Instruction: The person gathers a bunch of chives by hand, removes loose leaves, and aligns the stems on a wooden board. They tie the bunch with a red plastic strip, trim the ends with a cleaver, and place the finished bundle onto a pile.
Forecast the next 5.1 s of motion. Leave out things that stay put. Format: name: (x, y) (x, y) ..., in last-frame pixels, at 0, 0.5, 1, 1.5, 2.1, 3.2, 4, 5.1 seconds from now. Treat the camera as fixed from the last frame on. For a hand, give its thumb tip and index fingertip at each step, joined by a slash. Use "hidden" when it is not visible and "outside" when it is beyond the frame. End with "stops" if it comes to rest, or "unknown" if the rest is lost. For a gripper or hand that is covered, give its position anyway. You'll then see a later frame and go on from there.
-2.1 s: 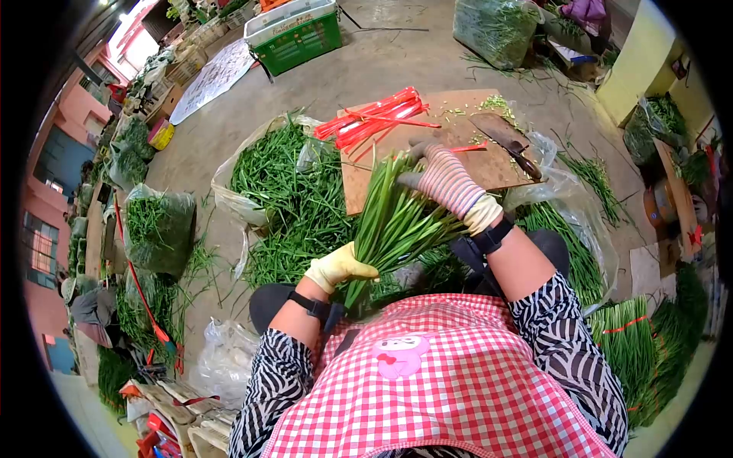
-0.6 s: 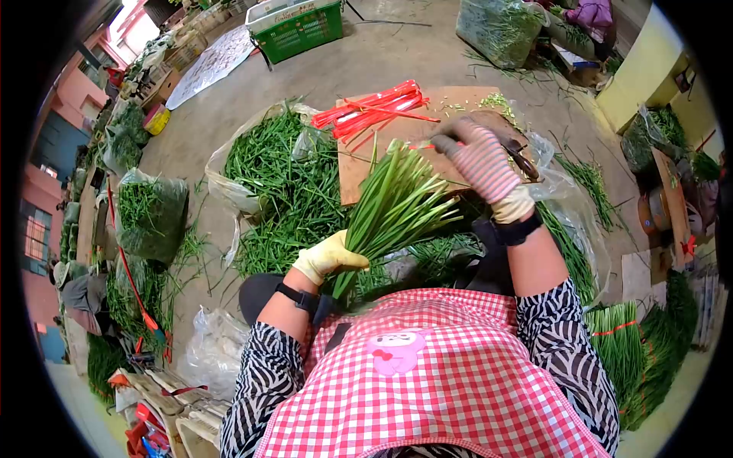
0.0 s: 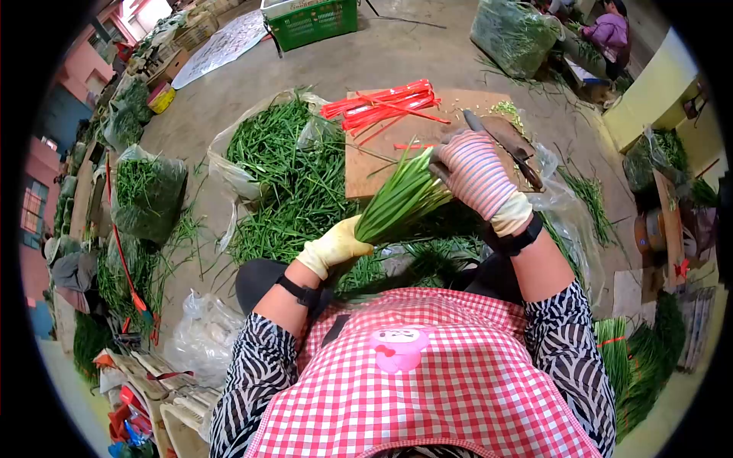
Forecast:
bunch of green chives: (395, 206) (348, 178) (306, 142) (434, 154) (364, 190) (360, 193) (365, 196) (388, 206)
left hand: (375, 250)/(385, 225) (342, 236)/(352, 211) (325, 183)/(326, 164) (418, 221)/(407, 165) (382, 234)/(391, 215) (370, 236)/(381, 210) (371, 240)/(385, 216) (383, 246)/(392, 228)
right hand: (436, 164)/(444, 162) (557, 133)/(551, 135) (401, 205)/(408, 171) (421, 165)/(413, 164) (390, 220)/(387, 209) (394, 157)/(386, 157) (405, 176)/(405, 152) (397, 158)/(390, 154)

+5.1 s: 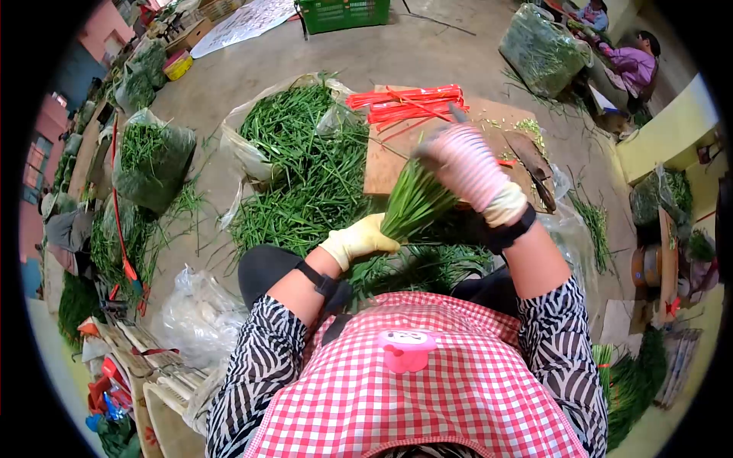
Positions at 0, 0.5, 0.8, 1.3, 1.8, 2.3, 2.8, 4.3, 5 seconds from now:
bunch of green chives: (410, 208) (412, 205) (408, 200) (396, 195) (397, 194) (394, 198) (394, 200) (415, 181) (432, 158)
left hand: (400, 249)/(410, 231) (403, 244)/(412, 226) (401, 246)/(409, 229) (400, 245)/(417, 218) (396, 244)/(413, 221) (390, 249)/(412, 221) (384, 249)/(411, 221) (426, 223)/(424, 202) (417, 142)/(426, 123)
right hand: (431, 163)/(424, 158) (426, 149)/(437, 140) (495, 113)/(492, 116) (459, 163)/(460, 145) (461, 159)/(464, 148) (444, 171)/(446, 131) (440, 168)/(435, 145) (414, 197)/(417, 183) (448, 191)/(454, 155)

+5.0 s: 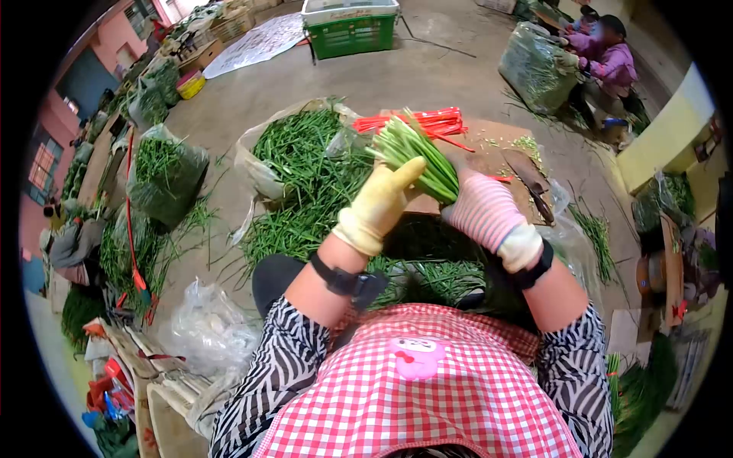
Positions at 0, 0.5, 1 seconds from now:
bunch of green chives: (429, 172) (439, 262) (454, 275)
left hand: (415, 156)/(424, 141) (424, 212)/(442, 197) (428, 220)/(446, 211)
right hand: (446, 202)/(450, 169) (454, 210)/(449, 189) (395, 214)/(400, 212)

